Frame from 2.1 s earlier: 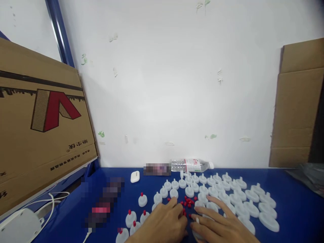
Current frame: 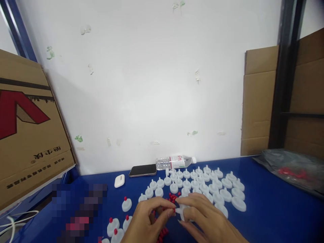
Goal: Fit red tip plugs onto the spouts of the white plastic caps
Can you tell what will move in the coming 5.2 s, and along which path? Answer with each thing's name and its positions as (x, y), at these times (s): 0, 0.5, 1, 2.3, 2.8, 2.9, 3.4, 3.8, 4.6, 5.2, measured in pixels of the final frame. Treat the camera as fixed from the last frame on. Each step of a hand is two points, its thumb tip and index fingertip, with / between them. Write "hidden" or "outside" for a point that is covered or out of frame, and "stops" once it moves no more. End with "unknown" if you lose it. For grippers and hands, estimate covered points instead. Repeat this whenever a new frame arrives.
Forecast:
white plastic spout cap: (183, 212) (185, 217) (182, 226) hidden hidden hidden hidden (136, 193) stops
white plastic spout cap: hidden hidden hidden (186, 218) (187, 222) (186, 223) (183, 228) (183, 223) (186, 214) (152, 204)
small red tip plug: (174, 211) (174, 214) hidden hidden hidden hidden hidden (134, 187) stops
small red tip plug: hidden hidden hidden hidden hidden hidden hidden (163, 200) (175, 214) hidden
left hand: (172, 207)/(175, 210) (168, 212)/(170, 220) (169, 221)/(170, 233) (134, 185)/(139, 185) (146, 194)/(141, 205) (147, 197)/(149, 202) (150, 206)/(154, 207) (160, 201)/(164, 206) (174, 213)/(173, 220) (177, 232)/outside
right hand: (189, 213)/(185, 223) (189, 223)/(189, 235) (185, 236)/(182, 231) (187, 213)/(183, 212) (186, 225)/(186, 225) (186, 225)/(182, 222) (185, 230)/(172, 223) (190, 227)/(173, 203) (190, 220)/(177, 199) unknown

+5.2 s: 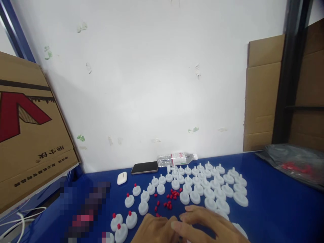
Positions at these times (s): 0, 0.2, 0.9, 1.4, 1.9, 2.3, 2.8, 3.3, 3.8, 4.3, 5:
white plastic spout cap: (155, 200) (147, 198) (126, 192) stops
white plastic spout cap: (143, 208) (143, 208) (143, 208) (144, 206) (172, 218) (186, 224) (184, 222) (184, 219) (184, 220) (184, 219) (182, 217)
left hand: (178, 226)/(175, 238) (170, 231)/outside (124, 181)/(122, 189) (144, 195)/(137, 207) (160, 210)/(160, 221) (156, 200)/(158, 210) (149, 208)/(155, 213) (152, 201)/(156, 207) (167, 214)/(178, 206) (170, 218)/(177, 216) (172, 214)/(173, 221)

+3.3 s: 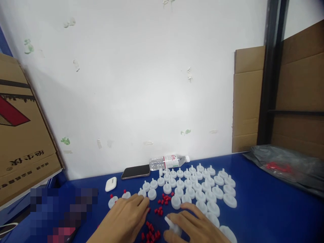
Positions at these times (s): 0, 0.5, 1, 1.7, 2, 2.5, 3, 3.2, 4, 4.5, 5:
white plastic spout cap: (174, 228) (174, 229) (174, 228) (171, 227) (173, 229) (167, 221) (119, 182) (119, 190) (120, 192) stops
white plastic spout cap: (134, 204) (134, 204) (134, 204) (134, 204) (134, 204) (134, 204) (134, 204) (134, 204) (141, 199) (173, 232) (173, 237)
small red tip plug: hidden hidden hidden (163, 226) (163, 228) (160, 217) hidden hidden hidden (120, 188) (120, 188)
left hand: (142, 210)/(146, 216) (157, 224)/(169, 214) (160, 228)/(168, 225) (162, 223)/(163, 231) (165, 228)/outside (163, 213)/(163, 231) (115, 179)/(118, 183) (117, 185)/(119, 189) (138, 194)/(138, 201) (156, 216)/(159, 220) (142, 202)/(145, 205)
right hand: (170, 232)/(168, 234) (170, 230)/(169, 234) (171, 230)/(174, 240) (178, 228)/(170, 229) (179, 230)/(178, 242) (176, 229)/(173, 232) (176, 237)/(174, 238) (175, 235)/(174, 238) (175, 235)/(172, 238) (169, 242)/(165, 237) outside/(167, 242)

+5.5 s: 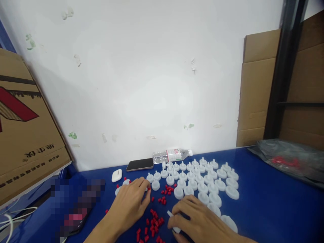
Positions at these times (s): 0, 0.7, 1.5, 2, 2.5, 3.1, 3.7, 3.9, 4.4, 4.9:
white plastic spout cap: (176, 223) (177, 221) (177, 220) (175, 228) (139, 184) (136, 193) stops
white plastic spout cap: (146, 186) (146, 186) (146, 186) (146, 186) (146, 186) (146, 186) (148, 185) (161, 189) (172, 206) (173, 207)
small red tip plug: (148, 189) (165, 201) (169, 210) hidden hidden hidden hidden hidden hidden hidden
left hand: (147, 189)/(149, 192) (165, 201)/(165, 206) (168, 213)/(168, 225) (171, 222)/(166, 235) (139, 180)/(135, 192) (136, 183)/(138, 186) (144, 183)/(148, 187) (154, 187)/(157, 191) (155, 195)/(161, 195) (150, 192)/(155, 195)
right hand: (176, 227)/(170, 227) (176, 224)/(173, 226) (176, 222)/(172, 228) (172, 236)/(169, 237) (177, 218)/(163, 213) (178, 221)/(166, 218) (178, 222)/(172, 231) (179, 220)/(167, 213) (175, 219)/(166, 218) (177, 221)/(172, 224)

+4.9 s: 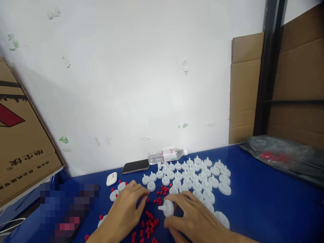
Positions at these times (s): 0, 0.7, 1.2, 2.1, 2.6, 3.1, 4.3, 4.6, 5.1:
white plastic spout cap: (168, 208) (168, 208) (168, 205) (171, 207) (171, 210) (169, 201) (140, 191) hidden hidden
small red tip plug: (148, 200) hidden hidden (162, 206) (163, 209) (161, 202) hidden hidden hidden
left hand: (145, 194)/(150, 197) (147, 196)/(151, 197) (153, 205)/(163, 202) (162, 208)/(164, 206) (160, 207)/(162, 223) (157, 204)/(165, 204) (142, 182)/(146, 188) (138, 180)/(142, 188) (143, 183)/(147, 184)
right hand: (171, 221)/(167, 224) (172, 222)/(167, 225) (172, 220)/(166, 223) (176, 213)/(163, 218) (180, 214)/(163, 221) (179, 213)/(162, 214) (182, 221)/(172, 231) (182, 223)/(172, 233) (182, 223)/(173, 234)

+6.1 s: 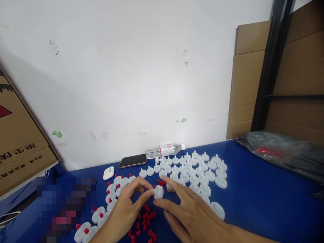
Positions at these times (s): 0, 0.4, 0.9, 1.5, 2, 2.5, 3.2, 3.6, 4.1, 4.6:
white plastic spout cap: (158, 193) (160, 198) (161, 198) (160, 199) (161, 199) (163, 195) (162, 194) (165, 207) (169, 203) (166, 203)
small red tip plug: hidden hidden hidden (143, 188) (152, 192) (156, 194) (153, 193) (155, 201) stops
left hand: (152, 188)/(151, 193) (148, 189)/(150, 192) (141, 203)/(143, 202) (141, 190)/(145, 191) (150, 194)/(155, 191) (154, 194)/(161, 193) (153, 192)/(158, 190) (154, 197)/(163, 201) (152, 202)/(162, 206) (156, 200)/(160, 212)
right hand: (171, 214)/(156, 203) (168, 219)/(155, 210) (168, 216)/(155, 208) (170, 217)/(156, 212) (171, 216)/(156, 212) (173, 216)/(155, 205) (174, 216)/(156, 205) (169, 215)/(156, 206) (177, 212)/(159, 204) (175, 214)/(156, 209)

